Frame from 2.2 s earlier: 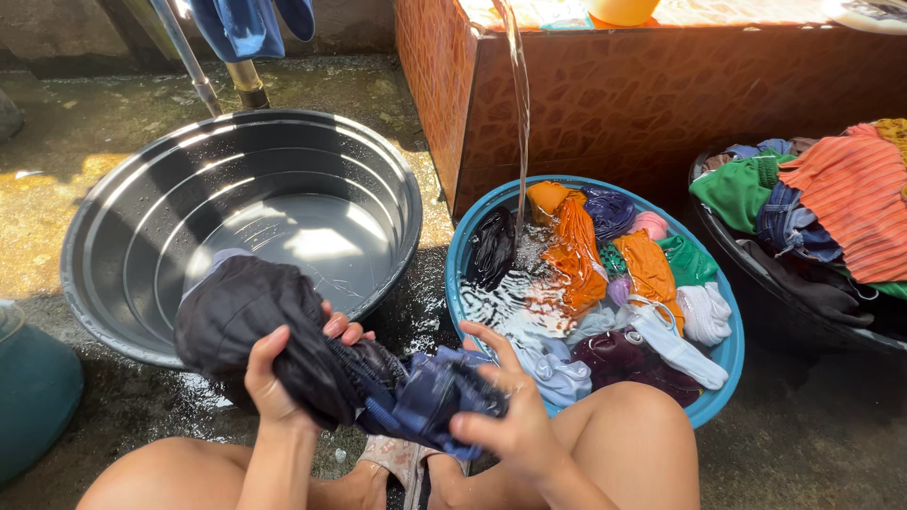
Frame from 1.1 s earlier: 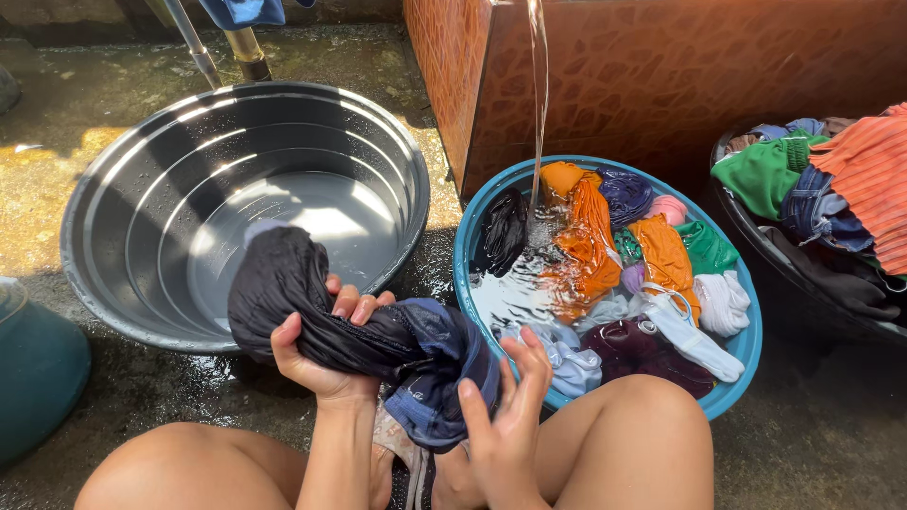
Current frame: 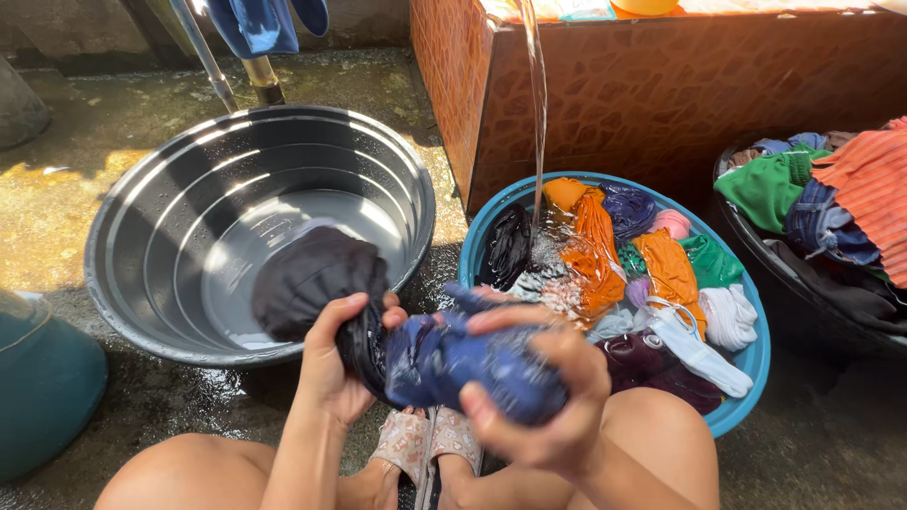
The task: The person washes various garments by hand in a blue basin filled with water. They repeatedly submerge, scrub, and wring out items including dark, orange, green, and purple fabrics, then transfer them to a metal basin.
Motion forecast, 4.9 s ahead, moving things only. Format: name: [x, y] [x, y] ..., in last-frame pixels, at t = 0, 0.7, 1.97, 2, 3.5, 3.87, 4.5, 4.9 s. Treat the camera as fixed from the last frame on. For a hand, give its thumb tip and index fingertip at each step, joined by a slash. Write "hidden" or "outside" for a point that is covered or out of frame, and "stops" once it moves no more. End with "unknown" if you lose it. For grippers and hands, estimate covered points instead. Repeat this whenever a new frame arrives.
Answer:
black and navy garment: [390, 340] [448, 329] [270, 253] [265, 259] [84, 313] outside hidden hidden
left hand: [358, 290]/[390, 298] [456, 391]/[419, 371] [259, 295]/[196, 236] [254, 300]/[193, 244] [17, 349]/[56, 307] outside [377, 243]/[383, 243] [530, 300]/[516, 269]
right hand: [467, 389]/[520, 349] [409, 508]/[399, 497] [316, 275]/[311, 291] [308, 278]/[302, 289] [166, 254]/[184, 264] [199, 259]/[206, 265] [491, 245]/[494, 249] [580, 312]/[589, 278]

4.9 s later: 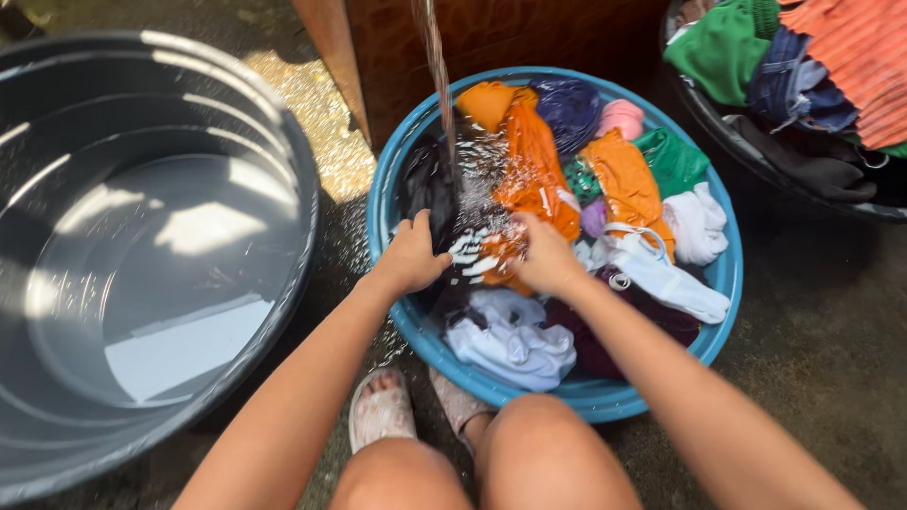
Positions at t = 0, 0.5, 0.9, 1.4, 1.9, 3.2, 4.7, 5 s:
dark brown shorts: [432, 227] [448, 279] [470, 248] [479, 262] [470, 316] [453, 265] [559, 222] [566, 212]
bright orange garment: [531, 184] [531, 184] [531, 184] [531, 184] [531, 184] [569, 283] hidden [582, 232]
left hand: [447, 262]/[424, 222] [459, 271]/[469, 273] [444, 207]/[447, 175] [466, 263]/[454, 213] [455, 342]/[463, 320] [441, 214]/[425, 200] [582, 241]/[584, 158] [532, 186]/[501, 125]
right hand: [511, 263]/[516, 217] [457, 319]/[477, 249] [534, 288]/[523, 261] [523, 295]/[534, 266] [520, 357]/[513, 340] [653, 335]/[659, 328] [603, 232]/[648, 134] [681, 202]/[711, 158]

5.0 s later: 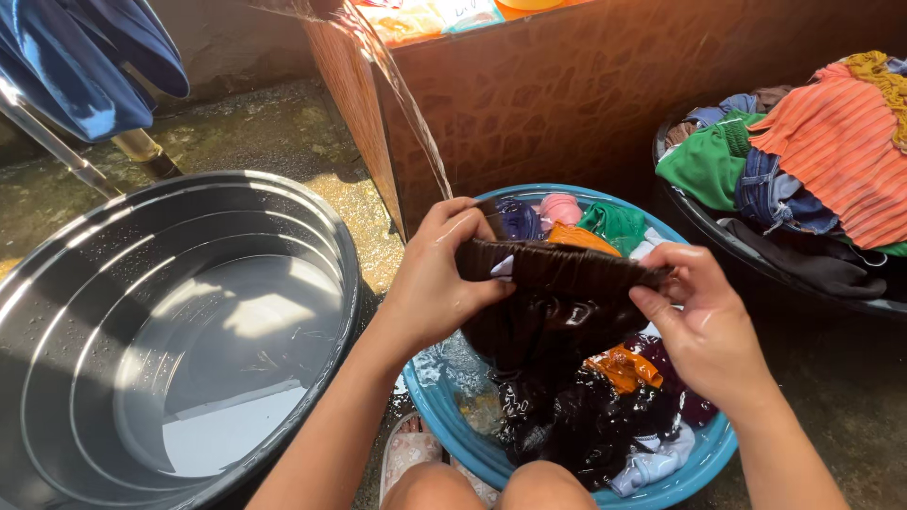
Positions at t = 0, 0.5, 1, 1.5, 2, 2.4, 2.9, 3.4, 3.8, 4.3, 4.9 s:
dark brown shorts: [553, 305] [496, 404] [497, 399] [502, 394] [501, 398] [555, 305] [552, 350] [515, 393] [500, 400] [559, 316] [510, 337]
left hand: [507, 286]/[482, 247] [470, 408]/[482, 376] [479, 396]/[479, 366] [479, 404]/[485, 367] [484, 390]/[473, 372] [558, 286]/[525, 268] [539, 318]/[524, 280] [496, 412]/[503, 379] [483, 404]/[490, 386] [587, 286]/[562, 259] [514, 266]/[493, 247]
right hand: [630, 297]/[647, 264] [517, 434]/[518, 389] [531, 414]/[535, 397] [546, 429]/[528, 408] [536, 418]/[532, 403] [663, 253]/[665, 209] [584, 300]/[613, 283] [513, 403]/[534, 368] [517, 409]/[533, 393] [558, 318]/[565, 283] [577, 326]/[558, 344]

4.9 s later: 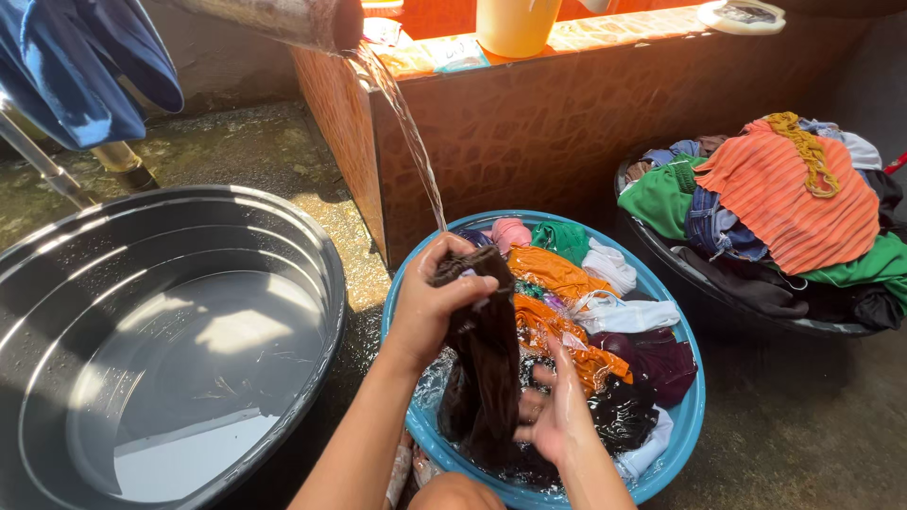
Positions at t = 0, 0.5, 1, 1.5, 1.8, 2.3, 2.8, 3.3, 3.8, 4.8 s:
dark brown shorts: [485, 347] [513, 367] [491, 321] [520, 323] [534, 304] [509, 296] [499, 344] [480, 353] [401, 316] outside
left hand: [490, 284]/[472, 266] [535, 325]/[516, 294] [409, 234]/[427, 236] [448, 248]/[484, 240] [489, 265]/[495, 266] [496, 238]/[522, 245] [528, 304]/[518, 323] [500, 299]/[486, 308] [338, 267]/[373, 287] outside
right hand: [544, 342]/[527, 359] [531, 381]/[485, 392] [562, 326]/[527, 314] [579, 308]/[539, 310] [608, 279]/[552, 282] [510, 303]/[523, 291] [471, 407]/[477, 411] [463, 413]/[468, 414] [439, 272]/[419, 272] outside

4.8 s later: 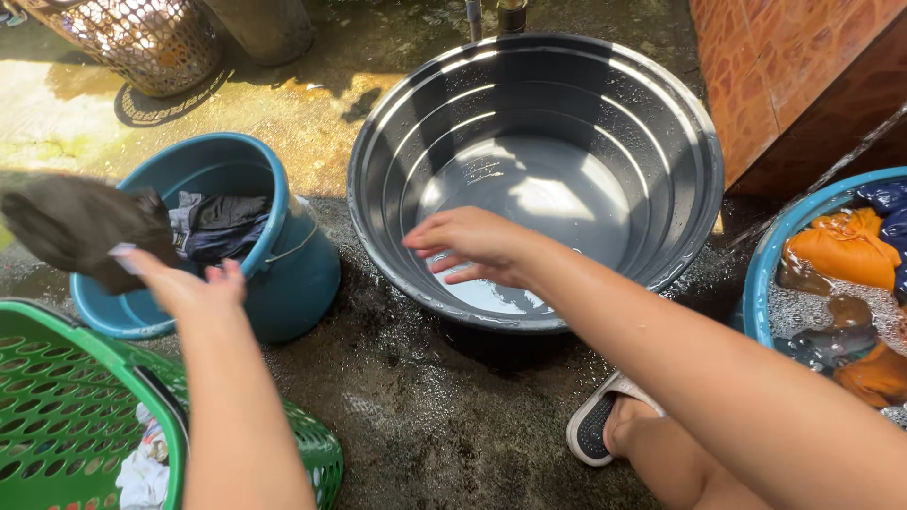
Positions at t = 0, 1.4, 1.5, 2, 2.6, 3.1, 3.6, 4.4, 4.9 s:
golden orange garment: [845, 248] [817, 272] [807, 291] outside outside outside [847, 444] outside outside
left hand: [113, 253]/[167, 274] [756, 345]/[815, 318] [743, 360]/[777, 337] outside outside outside [772, 425]/[816, 401] outside outside
right hand: [413, 240]/[406, 247] outside/[839, 486] outside/[851, 488] [838, 452]/[897, 406] outside outside [813, 469]/[828, 435] outside outside

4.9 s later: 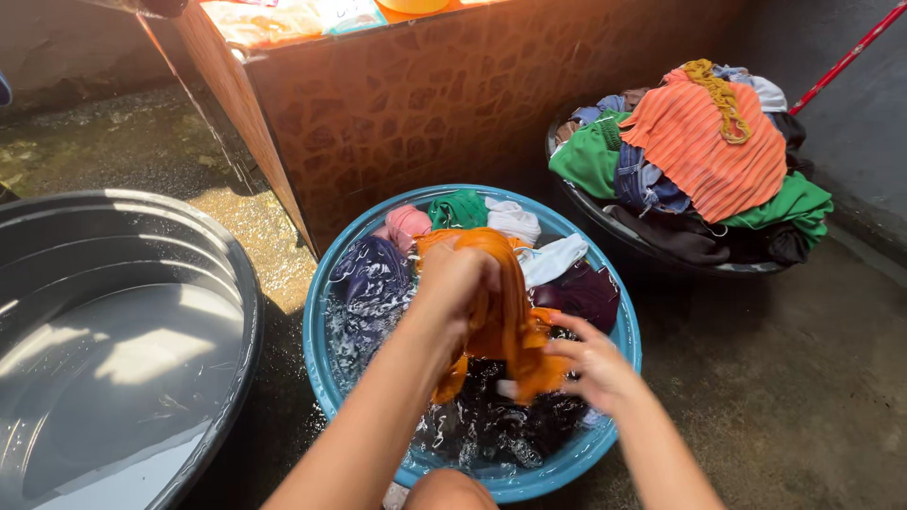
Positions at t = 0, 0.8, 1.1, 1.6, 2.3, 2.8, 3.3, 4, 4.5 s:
golden orange garment: [493, 312] [434, 275] [431, 275] [469, 284] [492, 295] [508, 363] [519, 456] [579, 357] [556, 336]
left hand: [494, 277]/[495, 264] [346, 240]/[406, 219] [370, 232]/[366, 200] [409, 231]/[438, 219] [442, 256]/[459, 246] [513, 314]/[540, 329] [526, 417]/[533, 441] [528, 296]/[530, 304] [545, 319]/[552, 304]
right hand: [548, 345]/[547, 319] [496, 254]/[450, 241] [491, 268]/[449, 267] [521, 254]/[485, 252] [529, 252]/[512, 239] [520, 347]/[524, 329] [546, 447]/[554, 435] [631, 365]/[603, 354] [615, 367]/[598, 357]

